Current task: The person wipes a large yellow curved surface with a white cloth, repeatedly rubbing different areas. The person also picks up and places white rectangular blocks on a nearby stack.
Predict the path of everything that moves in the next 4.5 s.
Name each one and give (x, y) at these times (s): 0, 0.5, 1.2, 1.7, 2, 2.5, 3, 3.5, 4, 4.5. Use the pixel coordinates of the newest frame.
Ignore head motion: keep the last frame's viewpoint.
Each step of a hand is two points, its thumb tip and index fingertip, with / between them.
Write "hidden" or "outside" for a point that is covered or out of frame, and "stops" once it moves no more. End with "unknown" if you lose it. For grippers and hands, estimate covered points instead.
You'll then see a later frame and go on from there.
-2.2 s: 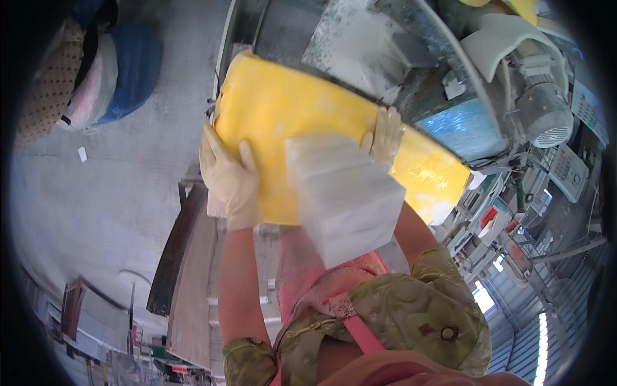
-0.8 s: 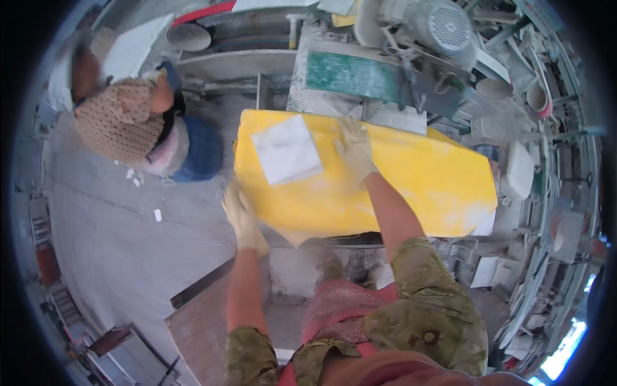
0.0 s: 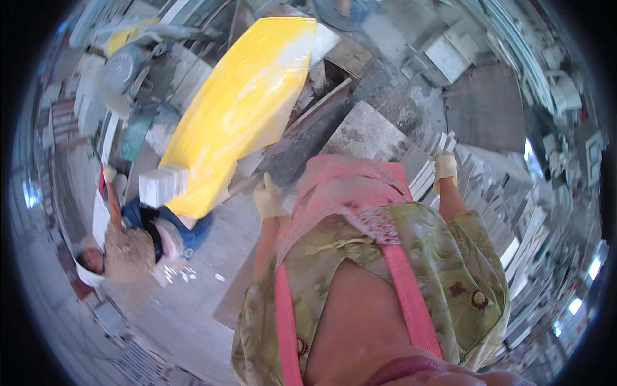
left hand: (266, 175)/(274, 187) (327, 90)/(323, 94) (357, 30)/(357, 32) (339, 18)/(335, 22) (323, 14)/(320, 19) (312, 15)/(311, 18) (274, 3)/(276, 8) (368, 105)/(361, 112) (262, 14)/(260, 27) outside/(230, 5)
right hand: (433, 164)/(433, 151) (461, 166)/(451, 173) (465, 39)/(461, 45) outside outside outside outside outside outside outside/(213, 6)

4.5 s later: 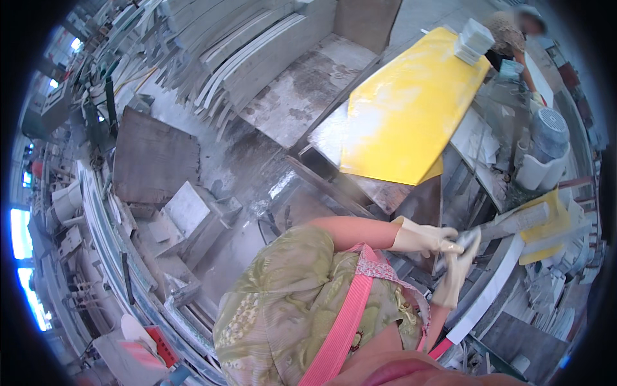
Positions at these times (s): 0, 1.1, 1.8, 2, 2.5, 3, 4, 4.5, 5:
stack of white square stone tiles: (467, 240) (403, 135) hidden hidden hidden hidden (408, 131) (405, 132) (389, 130)
white square stone tile: hidden hidden hidden hidden hidden hidden hidden (472, 296) (406, 144)
left hand: (457, 248)/(453, 235) (399, 154)/(400, 157) (428, 155)/(423, 140) (429, 164)/(428, 147) (451, 144)/(444, 136) (429, 163)/(428, 148) (404, 144)/(400, 137) (404, 147)/(397, 137) (398, 131)/(387, 136)
right hand: (447, 248)/(475, 233) (460, 218)/(465, 207) (461, 245)/(466, 236) (459, 241)/(464, 230) (460, 246)/(467, 233) (465, 279)/(476, 266) (450, 326)/(472, 321) (482, 297)/(483, 292) (396, 136)/(409, 132)

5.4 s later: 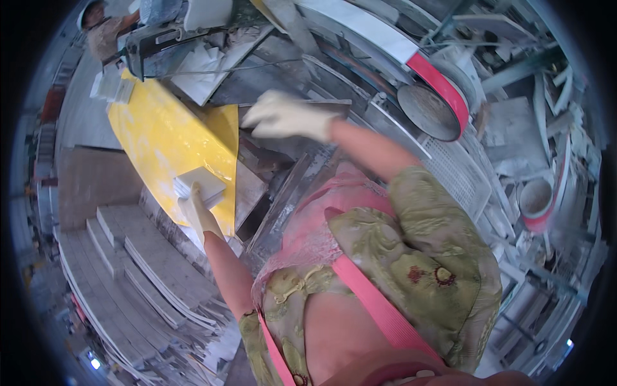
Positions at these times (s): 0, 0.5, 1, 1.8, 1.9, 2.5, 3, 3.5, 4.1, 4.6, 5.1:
stack of white square stone tiles: (200, 187) (195, 189) (190, 175) (188, 171) (188, 169) (193, 167) (197, 175) (200, 189) (200, 193) (199, 190) (203, 188)
white square stone tile: hidden hidden hidden (245, 102) (216, 140) hidden hidden hidden hidden hidden hidden
left hand: (197, 181)/(193, 184) (192, 180)/(186, 189) (199, 172)/(193, 182) (208, 168)/(201, 167) (204, 165)/(198, 170) (206, 161)/(200, 171) (206, 169)/(200, 185) (192, 182)/(185, 190) (194, 186)/(184, 196) (191, 182)/(186, 190) (197, 179)/(189, 189)
right hand: (264, 130)/(255, 120) (399, 62)/(393, 38) (381, 44)/(372, 31) (256, 91)/(250, 89) (216, 142)/(211, 133) (238, 131)/(223, 121) (344, 36)/(355, 18) (363, 27)/(365, 14) (324, 23)/(322, 9) (379, 42)/(375, 20) (401, 55)/(381, 32)

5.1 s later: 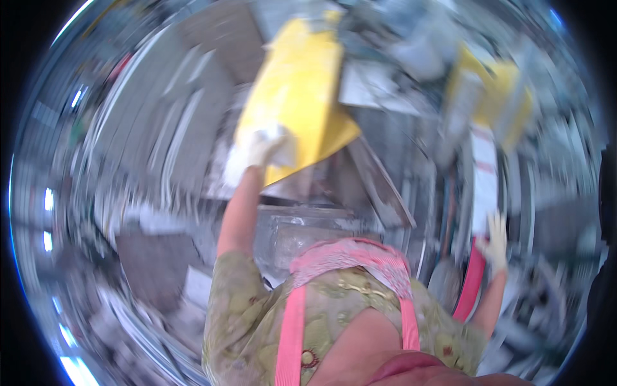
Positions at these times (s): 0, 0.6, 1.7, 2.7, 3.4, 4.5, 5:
stack of white square stone tiles: (278, 145) (282, 141) (285, 130) (283, 142) (281, 145) (285, 141) (281, 143)
white square stone tile: hidden (486, 186) (309, 131) hidden hidden hidden hidden
white square stone tile: hidden hidden hidden (480, 167) (478, 161) (484, 185) (480, 180)
right hand: (480, 240)/(490, 212) (487, 207)/(492, 185) (297, 136)/(299, 131) (479, 153)/(489, 152) (469, 156)/(487, 151) (483, 201)/(489, 183) (478, 189)/(485, 165)

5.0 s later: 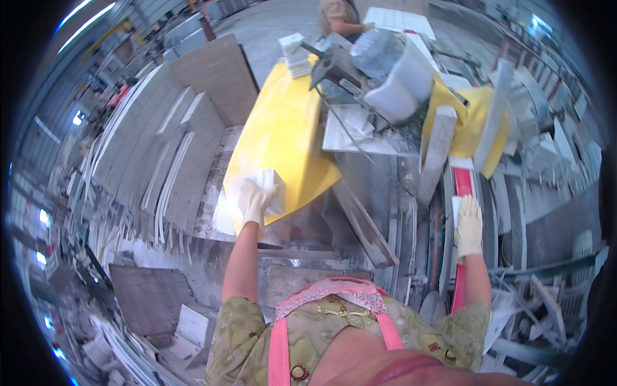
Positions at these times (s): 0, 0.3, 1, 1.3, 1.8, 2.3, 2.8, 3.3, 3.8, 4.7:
stack of white square stone tiles: (265, 190) (270, 190) (267, 187) (268, 186) (275, 182) (270, 183) (266, 191) (263, 195) (271, 189) (204, 199)
white square stone tile: (463, 210) (467, 193) (298, 178) (289, 183) hidden hidden hidden hidden hidden hidden
left hand: (274, 189)/(253, 187) (280, 187)/(255, 186) (281, 183)/(255, 187) (275, 180)/(255, 185) (293, 185)/(255, 183) (274, 201)/(255, 176) (256, 194)/(236, 183) (257, 196)/(242, 199) (273, 205)/(250, 177) (191, 200)/(203, 193)
right hand: (461, 219)/(467, 195) (463, 202)/(472, 199) (283, 182)/(292, 182) (274, 194)/(290, 181) (269, 206)/(279, 186) (255, 209)/(270, 196) (281, 163)/(278, 163) (264, 177)/(261, 175) (263, 173)/(264, 173) (210, 191)/(216, 189)

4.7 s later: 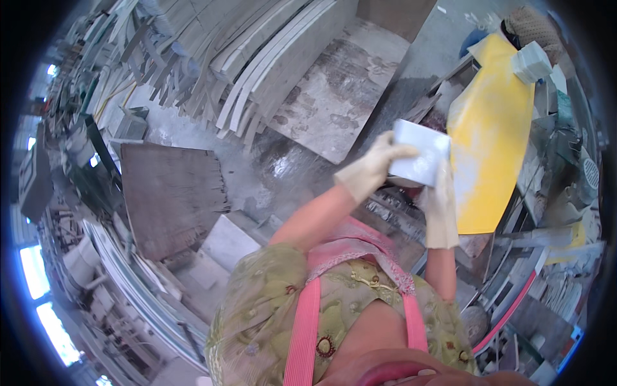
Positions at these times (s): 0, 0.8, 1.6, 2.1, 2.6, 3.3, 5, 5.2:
stack of white square stone tiles: (419, 152) (239, 92) (426, 3) (462, 13) (499, 14) (546, 56) (546, 68) (546, 68)
left hand: (416, 151)/(410, 135) (224, 89)/(235, 88) outside/(423, 4) (456, 1)/(458, 12) (498, 2)/(497, 16) (554, 52)/(556, 67) (454, 7)/(451, 13) outside
right hand: (446, 159)/(435, 146) (482, 122)/(492, 117) (486, 127)/(495, 134) (499, 98)/(499, 109) (503, 81)/(503, 92) (436, 118)/(427, 127) (558, 68)/(564, 82) (544, 50)/(538, 54)

